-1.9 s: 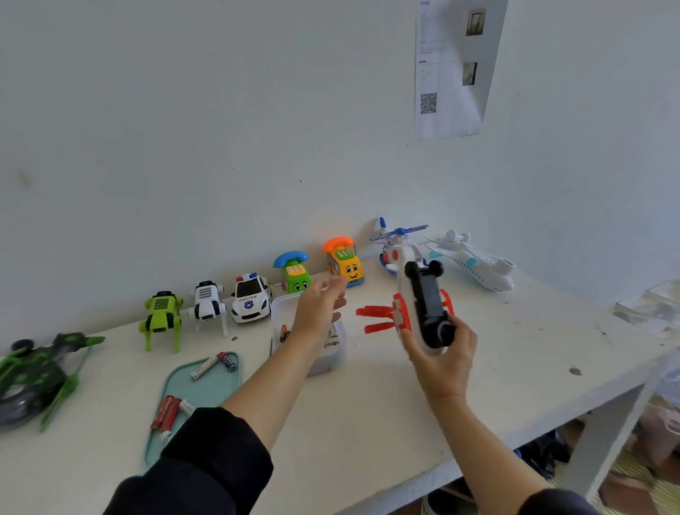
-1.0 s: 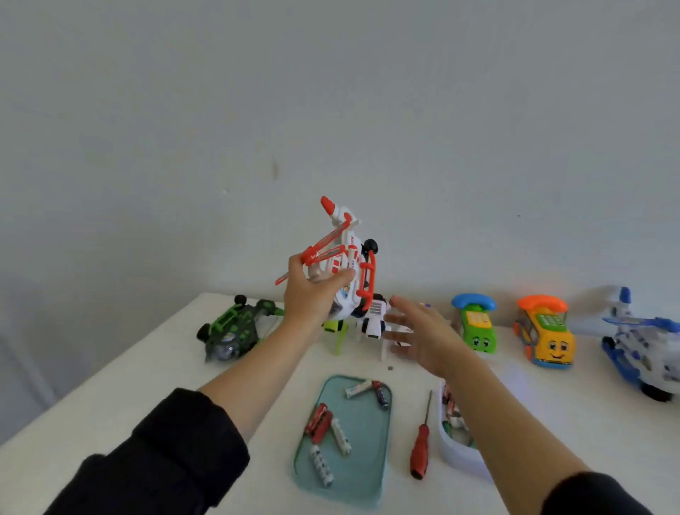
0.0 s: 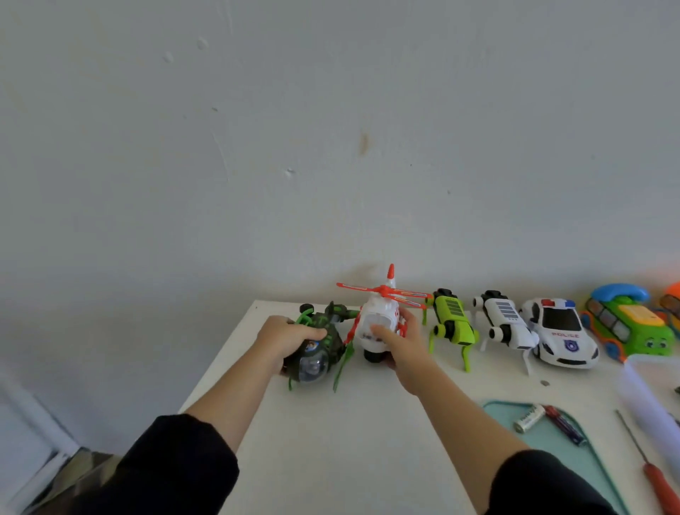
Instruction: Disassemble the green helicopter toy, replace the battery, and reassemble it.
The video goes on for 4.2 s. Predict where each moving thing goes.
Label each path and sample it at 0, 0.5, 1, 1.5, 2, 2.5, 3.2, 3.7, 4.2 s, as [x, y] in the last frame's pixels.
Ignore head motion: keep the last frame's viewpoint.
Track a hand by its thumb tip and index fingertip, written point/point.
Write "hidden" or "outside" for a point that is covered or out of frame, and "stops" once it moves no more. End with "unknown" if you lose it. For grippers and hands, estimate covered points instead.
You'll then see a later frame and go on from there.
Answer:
green toy helicopter: [316, 346] [268, 337] [311, 239] outside outside outside outside outside outside
red-handled screwdriver: [656, 478] [656, 478] [656, 478] [656, 478] [656, 478] [647, 426] [633, 351] outside outside
left hand: [331, 335]/[309, 337] [285, 336]/[265, 324] [320, 242]/[287, 232] outside/[641, 266] outside outside outside/[664, 362] outside outside
right hand: [365, 327]/[389, 305] [358, 330]/[380, 310] [385, 342]/[407, 339] outside outside outside outside outside outside

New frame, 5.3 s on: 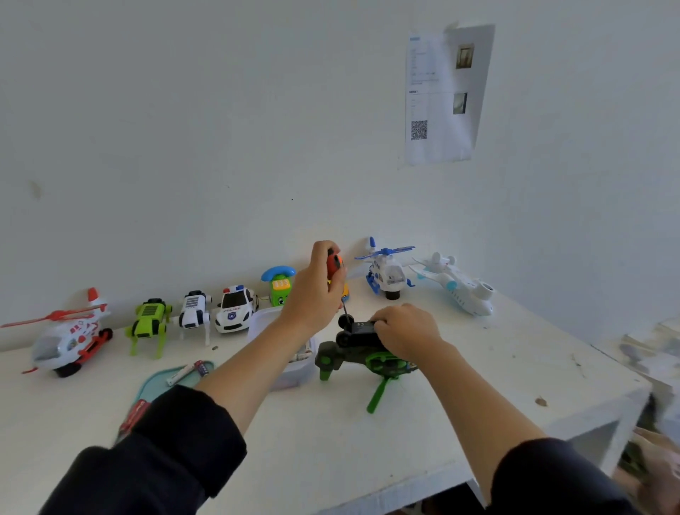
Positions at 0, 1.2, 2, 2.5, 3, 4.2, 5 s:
red-handled screwdriver: [336, 271] [347, 278] [339, 268] [344, 274] [343, 274] [344, 286] [342, 279]
left hand: [343, 265]/[341, 253] [346, 246]/[357, 235] [349, 249]/[337, 253] [347, 257]/[349, 250] [343, 254]/[347, 252] [350, 261]/[340, 227] [350, 259]/[341, 245]
right hand: [377, 321]/[367, 323] [359, 335]/[367, 324] [359, 338]/[368, 326] stops

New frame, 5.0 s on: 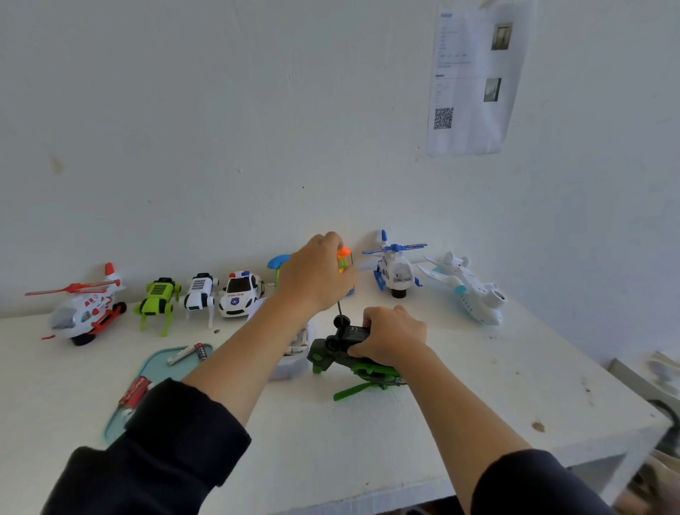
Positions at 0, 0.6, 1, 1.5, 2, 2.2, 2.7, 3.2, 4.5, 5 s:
green toy helicopter: [359, 356] [358, 356] [358, 357] [360, 357] [362, 356] [361, 356] [363, 349] [360, 346] [357, 344] [353, 336]
red-handled screwdriver: [339, 278] [317, 277] [301, 295] [284, 315] [292, 288] [301, 285] [295, 311] [291, 331] [302, 301] [287, 267]
blue battery: hidden hidden hidden hidden [358, 340] [358, 340] [358, 340] [358, 340] [323, 303] [254, 340]
left hand: [347, 259]/[339, 243] [317, 267]/[313, 258] [333, 275]/[333, 271] [276, 308]/[267, 303] [294, 284]/[284, 268] [306, 282]/[298, 268] [334, 286]/[334, 279] [285, 329]/[290, 331] [314, 306]/[322, 292] [301, 264]/[298, 253]
right hand: [349, 345]/[364, 328] [349, 344]/[362, 327] [349, 344]/[362, 327] [349, 341]/[366, 326] [367, 331]/[375, 327] [372, 336]/[380, 328] [372, 338]/[383, 337] [369, 333]/[376, 332] [369, 337]/[378, 331] [364, 327]/[378, 323]

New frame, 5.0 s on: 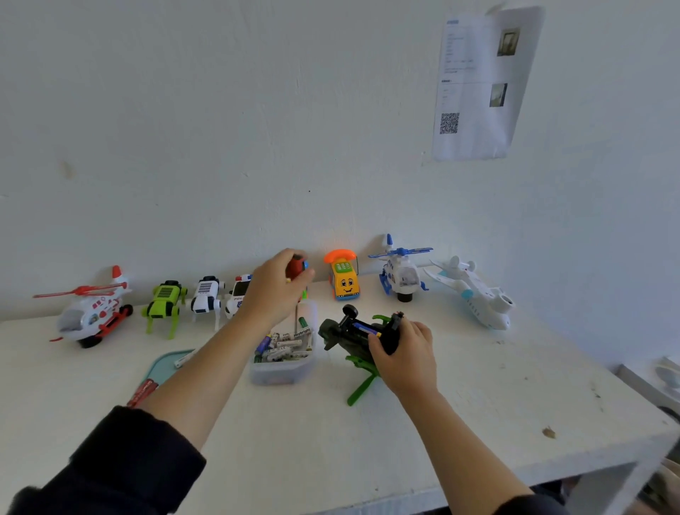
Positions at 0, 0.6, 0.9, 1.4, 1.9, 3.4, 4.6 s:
red-handled screwdriver: [295, 271] [323, 285] [319, 277] [314, 289] [320, 284] [350, 283] [351, 270]
left hand: [309, 268]/[307, 257] [338, 278]/[328, 279] [335, 265]/[324, 268] [329, 277]/[317, 277] [335, 272]/[324, 273] [360, 270]/[357, 275] [364, 263]/[359, 262]

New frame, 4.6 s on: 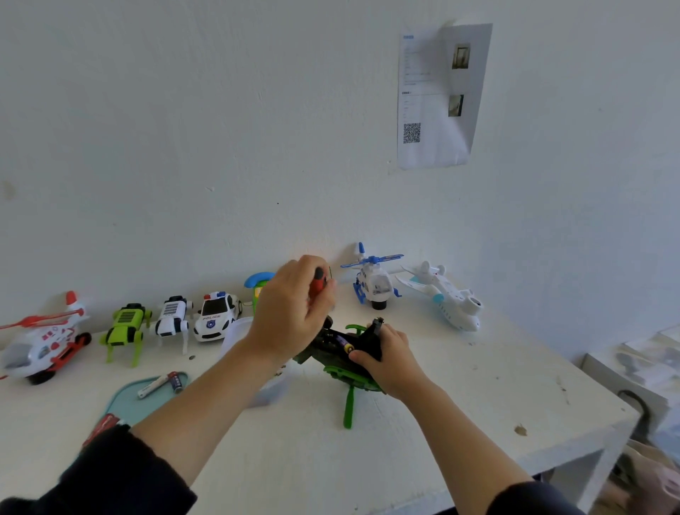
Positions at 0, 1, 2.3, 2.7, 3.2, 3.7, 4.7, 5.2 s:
green toy helicopter: [345, 357] [346, 343] [347, 337] [350, 341] [358, 352] [341, 342] [329, 367] [334, 369]
red-handled screwdriver: [318, 285] [256, 292] [304, 292] [306, 294] [280, 310] [259, 324] [147, 438] [147, 438]
left hand: [330, 277]/[326, 276] [275, 290]/[273, 275] [307, 283]/[306, 287] [302, 276]/[301, 286] [351, 347]/[369, 336] [271, 326]/[263, 333] [185, 371]/[185, 352] [109, 408]/[116, 410]
right hand: [350, 346]/[361, 328] [343, 357]/[372, 330] [339, 350]/[372, 318] [344, 353]/[379, 318] [346, 363]/[376, 328] [342, 354]/[360, 324] [316, 399]/[349, 355] [321, 398]/[354, 356]

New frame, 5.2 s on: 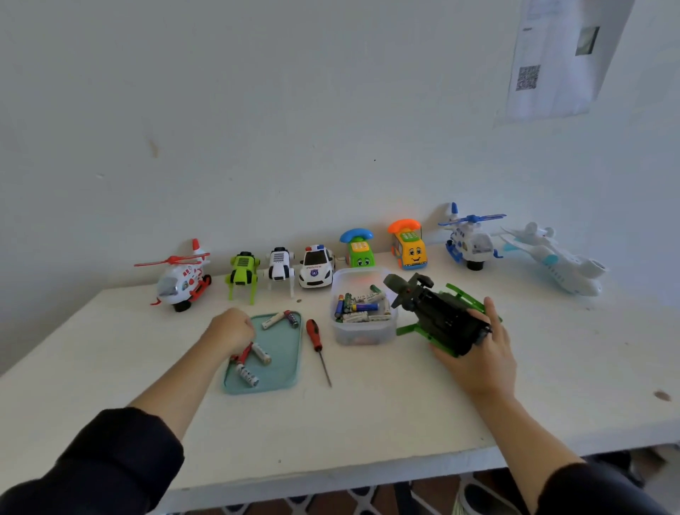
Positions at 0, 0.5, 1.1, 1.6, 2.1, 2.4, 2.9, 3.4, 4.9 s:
black and red battery: [291, 319] [291, 319] [333, 304] [378, 288] [429, 290] [434, 305] [437, 307] [440, 309] [433, 304]
red battery: [244, 354] [244, 354] [244, 354] [244, 354] [244, 354] [244, 354] [244, 354] [244, 354] [415, 286]
left hand: [247, 332]/[251, 335] [247, 339]/[253, 342] [295, 318]/[301, 311] [370, 266]/[375, 272] [429, 294]/[431, 295] [422, 299]/[420, 300] [431, 309]/[428, 312] [430, 302]/[426, 304] [407, 274]/[407, 272]
right hand: [434, 343]/[467, 307] [429, 344]/[465, 304] [429, 340]/[465, 304] [426, 337]/[467, 298] [420, 336]/[453, 305] [422, 336]/[457, 303] [424, 337]/[454, 309] [426, 338]/[457, 307] [424, 338]/[460, 300]

